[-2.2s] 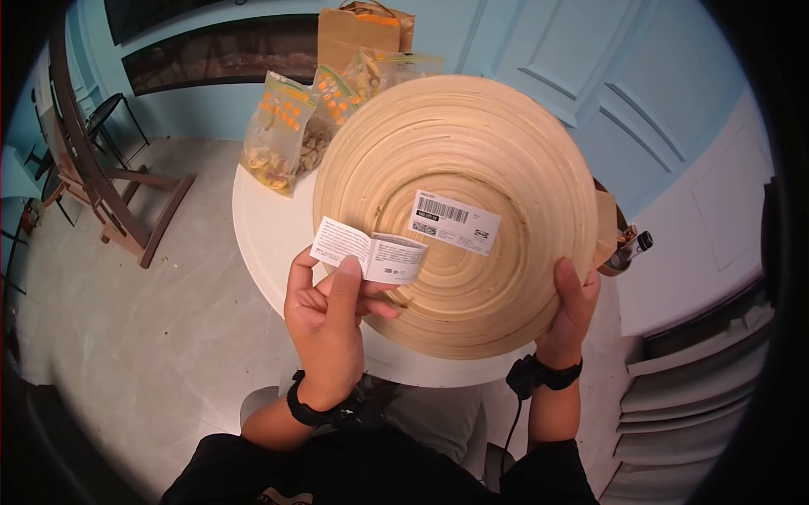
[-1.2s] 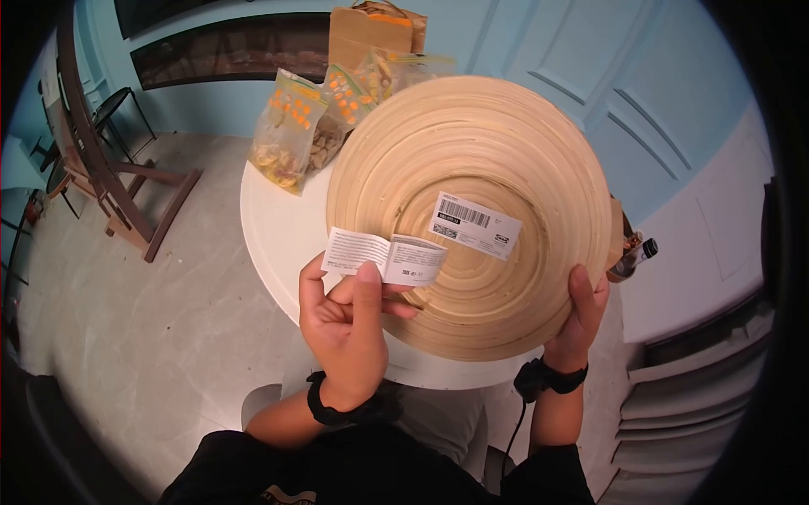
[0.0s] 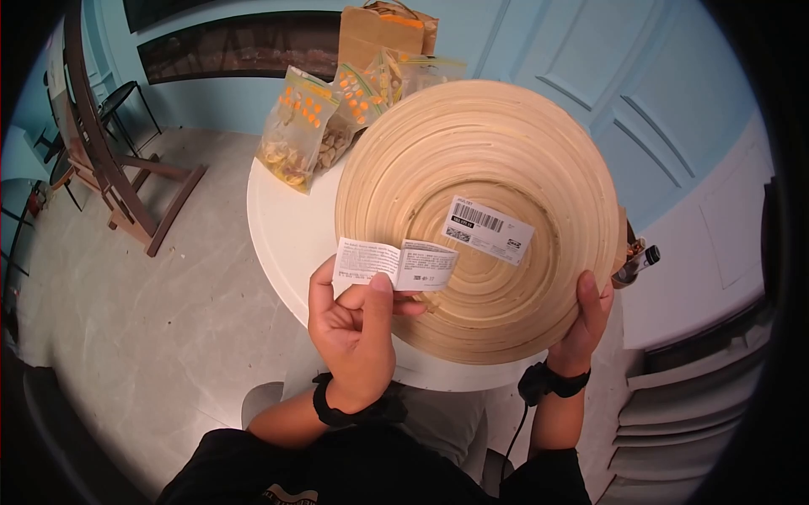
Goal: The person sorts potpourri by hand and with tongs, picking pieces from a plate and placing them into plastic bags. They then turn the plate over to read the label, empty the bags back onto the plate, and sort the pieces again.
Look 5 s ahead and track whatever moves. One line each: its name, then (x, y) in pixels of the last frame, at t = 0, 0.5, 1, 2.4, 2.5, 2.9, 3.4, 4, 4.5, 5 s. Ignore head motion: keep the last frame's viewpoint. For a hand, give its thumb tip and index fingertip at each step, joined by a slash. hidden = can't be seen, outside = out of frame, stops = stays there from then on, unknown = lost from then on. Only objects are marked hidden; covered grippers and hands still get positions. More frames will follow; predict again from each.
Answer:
round bamboo plate: (478, 222) (477, 224) (477, 224) (475, 229) (475, 229) (474, 230) (473, 232) (518, 202) (439, 233) (438, 251)
white folded label booklet: (396, 265) (397, 271) (398, 271) (403, 278) (402, 278) (403, 276) (403, 275) (444, 225) hidden hidden
left hand: (377, 279)/(355, 249) (375, 288)/(343, 244) (378, 291)/(346, 246) (382, 297)/(351, 252) (382, 298)/(352, 253) (383, 296)/(353, 252) (382, 294)/(352, 249) (372, 273)/(382, 236) (380, 260)/(382, 238) (368, 265)/(375, 242)
right hand: (592, 273)/(579, 240) (594, 273)/(581, 242) (593, 273)/(581, 241) (595, 279)/(578, 241) (596, 279)/(578, 241) (594, 278)/(575, 242) (589, 280)/(575, 239) (525, 312)/(546, 289) (454, 329)/(449, 311) (519, 252)/(508, 239)

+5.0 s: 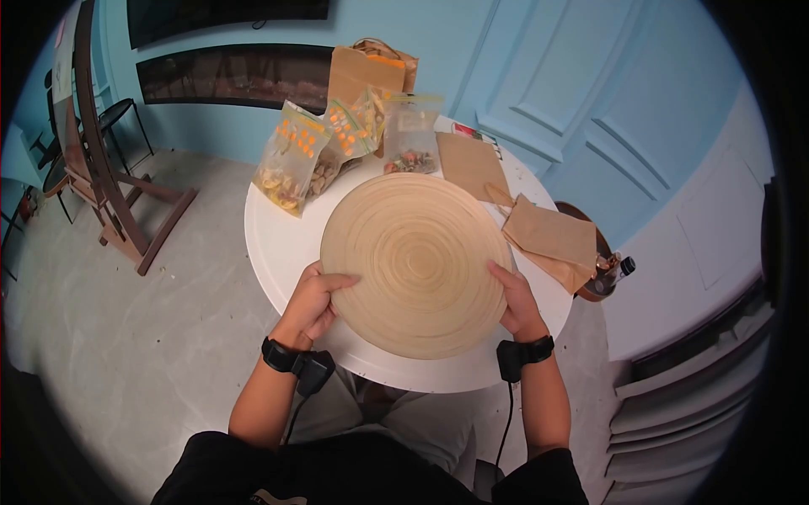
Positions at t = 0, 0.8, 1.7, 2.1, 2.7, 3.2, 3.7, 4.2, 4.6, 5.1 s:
round bamboo plate: (416, 264) (420, 264) (421, 264) (421, 264) (421, 264) (423, 260) (435, 246) (438, 243) stops
left hand: (355, 276)/(361, 257) (363, 260)/(359, 253) (397, 284)/(412, 249) (393, 288)/(413, 254) (364, 284)/(377, 223) (369, 310)/(379, 287) (386, 268)/(389, 258) (394, 262)/(391, 241) (390, 247)/(390, 215) (395, 252)/(394, 214)
right hand: (489, 263)/(479, 254) (478, 276)/(474, 273) (431, 298)/(431, 262) (432, 301)/(431, 262) (446, 317)/(460, 251) (437, 339)/(429, 305) (462, 296)/(461, 281) (470, 290)/(468, 274) (480, 288)/(475, 269) (478, 294)/(475, 276)

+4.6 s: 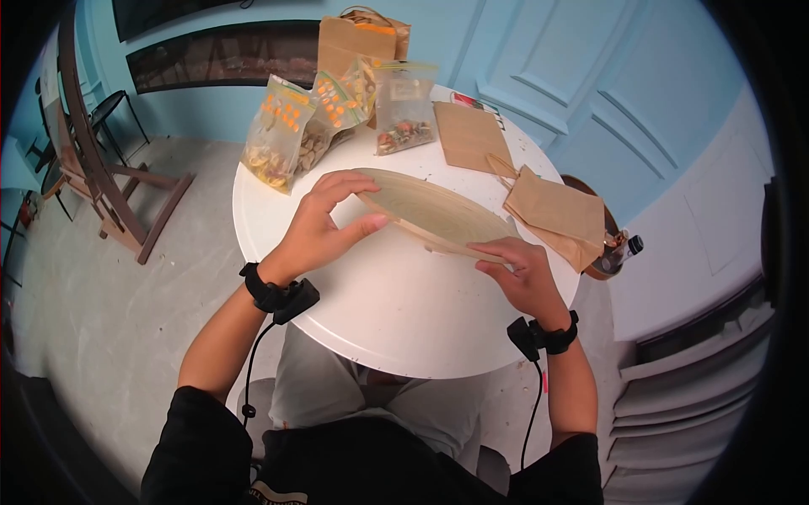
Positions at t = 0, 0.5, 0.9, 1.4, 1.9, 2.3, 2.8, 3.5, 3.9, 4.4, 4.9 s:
round bamboo plate: (435, 215) (436, 217) (434, 222) (431, 220) (413, 241) (409, 245) (412, 245) stops
orange-dotted zip bag for yellow potpourri: (278, 135) (278, 135) (278, 135) (278, 135) (278, 135) (278, 135) (278, 135) (278, 135) (275, 127) (246, 119) (414, 212)
yellow potpourri pieces: (268, 167) (268, 167) (268, 167) (268, 167) (268, 167) (268, 167) (268, 167) hidden hidden (281, 154) (423, 252)
left hand: (378, 224)/(377, 188) (383, 229)/(381, 187) (382, 240)/(378, 189) (379, 225)/(372, 173) (341, 211)/(349, 204) (333, 218)/(341, 215) (346, 212)/(340, 213) (300, 171)/(286, 162) (294, 159)/(258, 134) (247, 132)/(262, 131) (389, 202)/(401, 214)
right hand: (479, 267)/(473, 247) (477, 274)/(473, 254) (471, 283)/(466, 261) (477, 282)/(471, 259) (426, 319)/(425, 297) (409, 337)/(409, 311) (478, 228)/(490, 223) (468, 221)/(466, 214) (480, 220)/(471, 219) (477, 220)/(468, 219) (472, 240)/(461, 197)

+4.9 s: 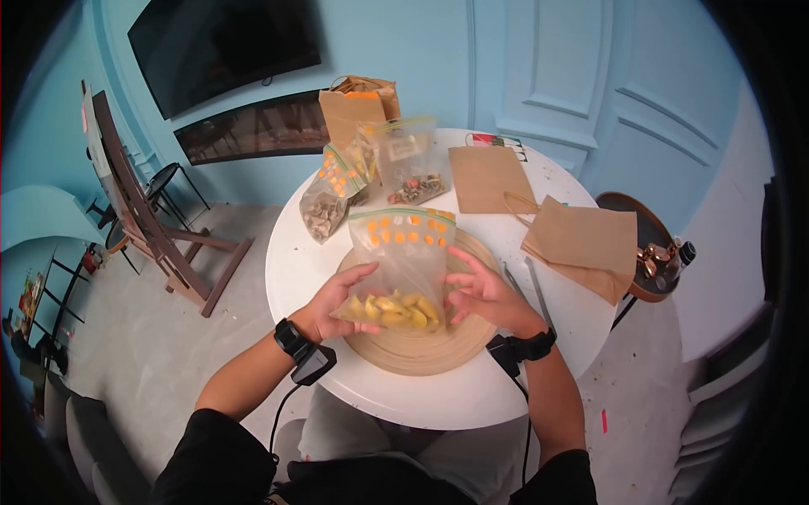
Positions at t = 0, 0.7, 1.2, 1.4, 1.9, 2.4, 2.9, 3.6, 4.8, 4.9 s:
orange-dotted zip bag for yellow potpourri: (398, 271) (405, 298) (425, 281) (425, 281) (398, 231) (405, 250) (413, 269) (435, 201) (524, 217) (523, 219)
yellow potpourri pieces: (391, 311) (409, 306) (417, 308) (420, 309) (429, 311) (429, 311) (429, 311) (429, 311) (428, 293) (428, 294)
left hand: (371, 265)/(391, 273) (359, 274)/(404, 289) (375, 301)/(375, 270) (390, 302)/(399, 279) (350, 228)/(366, 234) (372, 255)/(383, 264) (377, 262)/(380, 235) (370, 255)/(364, 229) (422, 306)/(423, 264) (428, 308)/(429, 270)
right hand: (449, 295)/(450, 250) (443, 332)/(428, 278) (465, 277)/(456, 255) (465, 276)/(458, 250) (449, 284)/(456, 248) (457, 273)/(458, 255) (468, 270)/(472, 245) (487, 245)/(486, 242) (504, 242)/(507, 236) (490, 247)/(490, 243)

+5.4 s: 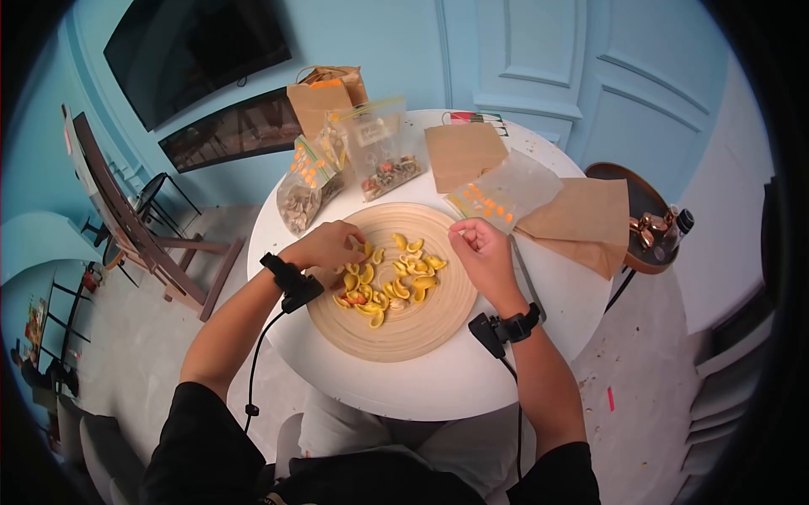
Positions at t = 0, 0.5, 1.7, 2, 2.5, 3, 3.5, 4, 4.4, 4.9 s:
yellow potpourri pieces: (389, 279) (395, 278) (388, 278) (377, 273) (355, 249) (348, 245) (354, 252) (340, 271) (306, 296) (256, 300)
left hand: (363, 259)/(360, 243) (417, 314)/(420, 240) (387, 287)/(389, 243) (382, 278)/(391, 240) (382, 269)/(390, 235) (384, 275)/(390, 236) (382, 286)/(398, 236) (390, 290)/(403, 237) (387, 275)/(396, 243) (327, 211)/(326, 193)
right hand: (452, 234)/(451, 234) (452, 235)/(451, 233) (449, 237)/(447, 235) (441, 246)/(439, 243) (433, 267)/(433, 266) (432, 271)/(432, 269) (430, 273)/(431, 270) (432, 270)/(433, 266) (424, 294)/(431, 262) (411, 310)/(419, 271)

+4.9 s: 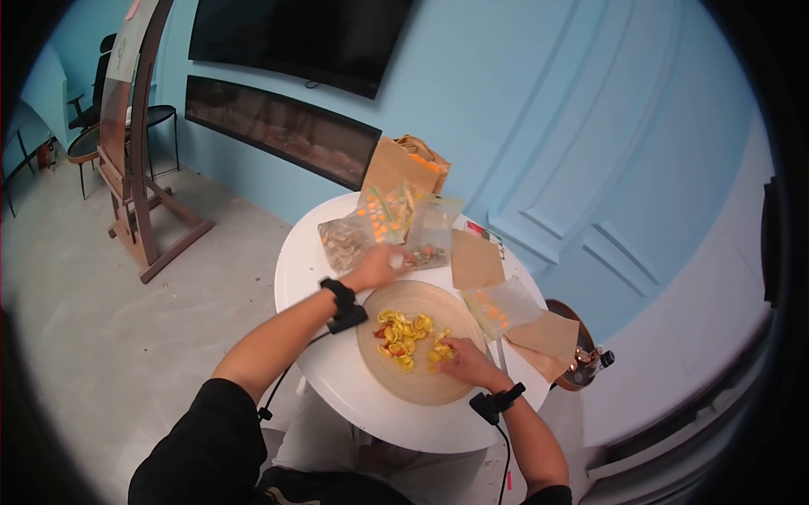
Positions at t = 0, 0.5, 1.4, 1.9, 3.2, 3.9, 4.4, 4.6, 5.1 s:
orange-dotted zip bag for brown potpourri: (355, 232) (365, 230) (428, 325) (438, 334) (464, 289) (477, 288) (479, 300) (476, 300) (466, 293)
yellow potpourri pieces: (411, 340) (400, 357) stops
brown potpourri pieces: (341, 244) (350, 243) (425, 349) hidden (421, 348) stops
left hand: (402, 273)/(404, 257) (359, 249)/(344, 222) (415, 310)/(439, 327) (414, 321)/(436, 358) (419, 304)/(421, 299) (410, 284)/(416, 290) (416, 298)/(421, 300) (410, 298)/(416, 301) (402, 301)/(405, 302)
right hand: (437, 368)/(443, 342) (444, 373)/(452, 349) (429, 372)/(462, 323) (466, 359)/(472, 332) (519, 259)/(508, 260) (537, 284)/(526, 280) (541, 300)/(527, 298) (539, 300)/(526, 298) (526, 280)/(515, 281)

